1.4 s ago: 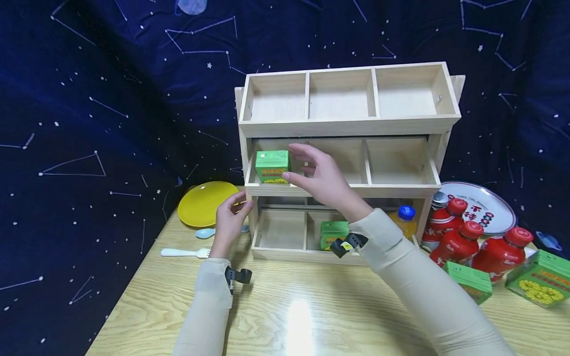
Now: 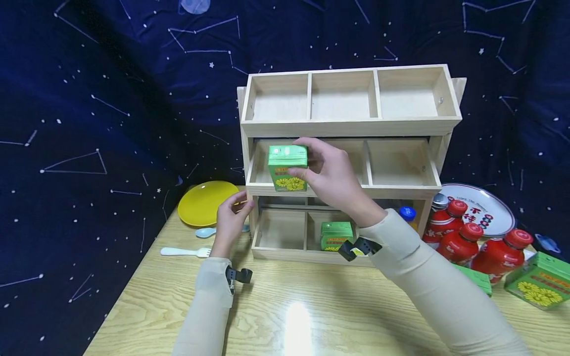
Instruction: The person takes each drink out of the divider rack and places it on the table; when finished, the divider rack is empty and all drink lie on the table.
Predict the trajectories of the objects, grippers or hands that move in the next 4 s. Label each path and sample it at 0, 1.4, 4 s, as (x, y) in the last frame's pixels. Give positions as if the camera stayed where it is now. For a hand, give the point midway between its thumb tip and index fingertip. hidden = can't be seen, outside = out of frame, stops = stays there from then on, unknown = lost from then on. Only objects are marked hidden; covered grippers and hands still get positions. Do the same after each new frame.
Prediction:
green drink carton: (288, 168) (404, 273) (515, 314)
right hand: (296, 159) (415, 259) unknown

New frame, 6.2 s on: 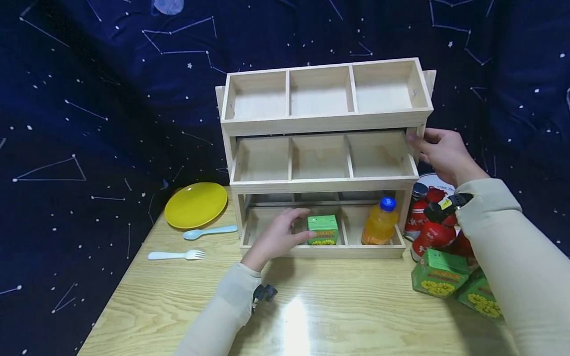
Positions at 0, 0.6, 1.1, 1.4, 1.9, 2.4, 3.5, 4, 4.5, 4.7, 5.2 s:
green drink carton: (322, 230) (323, 230) (320, 225) (336, 235) (376, 275) (397, 290) stops
left hand: (319, 222) (327, 225) (326, 218) (341, 227) (381, 268) (400, 283) (395, 250) (392, 212) (399, 206) (400, 206) (409, 201)

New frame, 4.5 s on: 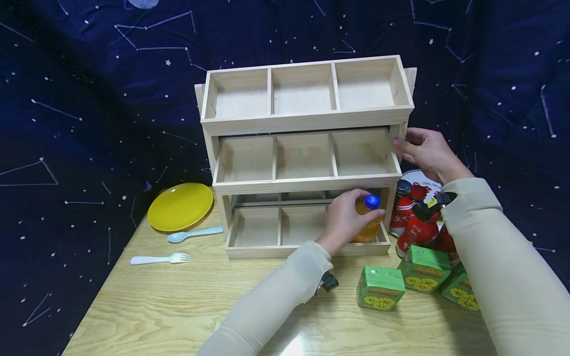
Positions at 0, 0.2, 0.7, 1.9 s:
orange juice bottle with blue cap: (367, 219) (367, 219) (373, 216) (316, 280)
left hand: (383, 204) (384, 204) (392, 199) (332, 263)

